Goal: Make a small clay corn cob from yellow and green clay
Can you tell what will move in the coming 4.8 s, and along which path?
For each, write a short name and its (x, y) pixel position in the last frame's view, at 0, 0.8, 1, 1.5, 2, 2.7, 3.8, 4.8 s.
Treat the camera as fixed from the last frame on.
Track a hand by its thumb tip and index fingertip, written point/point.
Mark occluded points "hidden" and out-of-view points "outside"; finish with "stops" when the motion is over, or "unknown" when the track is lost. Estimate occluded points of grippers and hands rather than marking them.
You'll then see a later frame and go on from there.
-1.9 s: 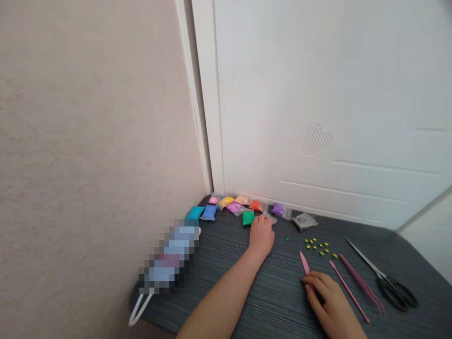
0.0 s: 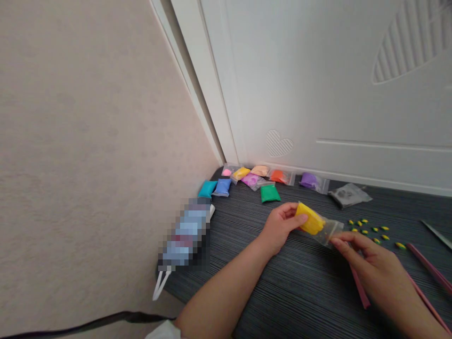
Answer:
zip bag of bright yellow clay: (316, 224) (325, 214) (326, 215) (325, 215) (325, 215) (319, 212) (319, 215) (319, 218)
left hand: (308, 217)/(307, 209) (333, 239)/(331, 231) (330, 235)/(331, 233) (333, 238)/(331, 231) (332, 239)/(331, 236) (326, 241)/(329, 241) (330, 241)/(330, 249) (331, 245)/(329, 255)

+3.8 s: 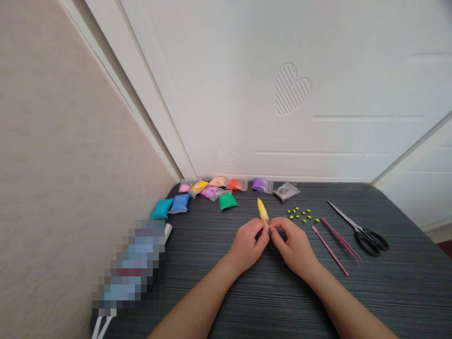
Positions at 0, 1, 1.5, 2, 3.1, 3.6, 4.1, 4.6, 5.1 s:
zip bag of bright yellow clay: (263, 212) (262, 215) (262, 214) (263, 215) (260, 213) (262, 214) (261, 213) (264, 214) (275, 212)
right hand: (273, 230)/(269, 230) (274, 232)/(272, 232) (274, 230)/(272, 230) (275, 230)/(272, 230) (273, 231)/(268, 229) (273, 231)/(270, 231) (274, 231)/(269, 230) (278, 227)/(273, 225) (285, 220)/(284, 221)

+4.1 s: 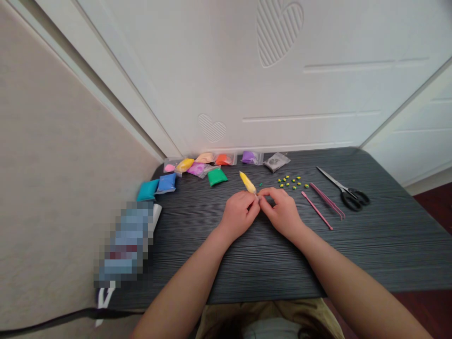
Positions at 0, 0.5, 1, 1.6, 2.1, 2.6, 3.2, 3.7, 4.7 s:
zip bag of bright yellow clay: (249, 184) (252, 184) (263, 181) (258, 194) (254, 192) (253, 192) (254, 192) (254, 198) (256, 200)
left hand: (258, 201)/(257, 209) (256, 202)/(254, 210) (259, 204)/(259, 204) (260, 202)/(258, 187) (255, 200)/(256, 184) (259, 199)/(254, 188) (255, 194)/(257, 186) (259, 198)/(256, 191) (257, 199)/(256, 191)
right hand: (262, 199)/(258, 199) (266, 195)/(261, 194) (273, 187)/(273, 189) (269, 192)/(269, 193) (264, 198)/(262, 194) (269, 192)/(264, 192) (271, 191)/(268, 191) (266, 196)/(263, 198) (273, 195)/(260, 192)

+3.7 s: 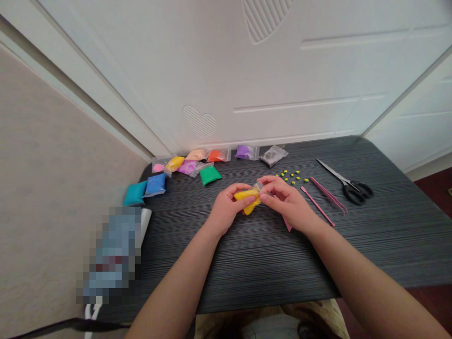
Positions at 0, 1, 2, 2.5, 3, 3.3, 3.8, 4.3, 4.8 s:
zip bag of bright yellow clay: (249, 199) (251, 201) (245, 205) (244, 204) (244, 205) (244, 205) (235, 199) (238, 201) (241, 203)
small piece of yellow clay: hidden hidden hidden hidden hidden hidden (266, 191) (259, 201) (258, 202)
left hand: (255, 198)/(251, 190) (253, 200)/(251, 191) (248, 202)/(250, 193) (248, 200)/(250, 189) (248, 201)/(251, 189) (248, 201)/(251, 190) (238, 195)/(241, 184) (241, 196)/(244, 186) (245, 198)/(247, 188)
right hand: (262, 197)/(260, 198) (270, 194)/(256, 192) (259, 208)/(251, 204) (257, 206)/(253, 206) (257, 206)/(253, 208) (257, 207)/(252, 207) (273, 190)/(272, 192) (261, 200)/(256, 197) (258, 203)/(254, 206)

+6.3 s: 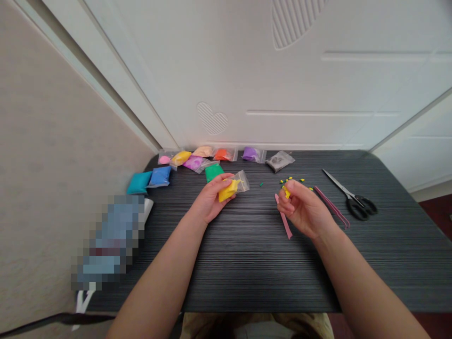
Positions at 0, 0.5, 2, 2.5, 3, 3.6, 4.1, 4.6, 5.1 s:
small piece of yellow clay: (287, 192) (279, 190) (290, 189) (284, 188) (288, 189) (285, 190) (283, 192) (271, 199) (262, 205)
left hand: (232, 181)/(234, 177) (232, 181)/(234, 177) (232, 182)/(233, 178) (233, 182)/(233, 177) (233, 182)/(234, 177) (233, 182)/(234, 178) (233, 182)/(234, 178) (242, 190)/(242, 182) (240, 187)/(240, 182)
right hand: (287, 185)/(291, 194) (282, 190)/(276, 183) (291, 191)/(295, 189) (288, 191)/(291, 186) (291, 190)/(291, 187) (287, 192)/(288, 187) (287, 192)/(285, 189) (274, 193)/(270, 197) (264, 207)/(261, 205)

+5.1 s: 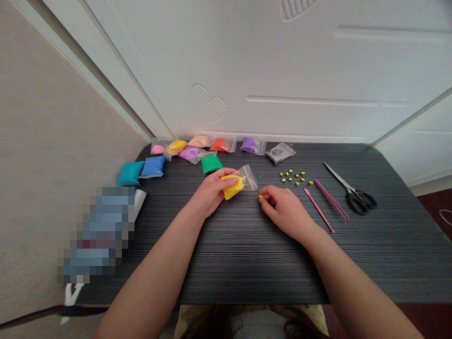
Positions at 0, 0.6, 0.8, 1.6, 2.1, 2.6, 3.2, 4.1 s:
zip bag of bright yellow clay: (237, 184) (238, 190) (242, 198) (235, 192) (228, 180) stops
small piece of yellow clay: (261, 198) (258, 202) (258, 202) (258, 202) (257, 202) (260, 198) (275, 191) (276, 189)
left hand: (238, 179)/(238, 174) (241, 185)/(241, 181) (246, 194)/(246, 188) (238, 186)/(240, 181) (228, 174)/(229, 169) stops
right hand: (262, 200)/(259, 198) (266, 195)/(259, 190) (261, 201)/(252, 195) (270, 194)/(266, 196) (259, 207)/(253, 202) (262, 197)/(260, 199) (280, 189)/(271, 183) (279, 190)/(272, 183)

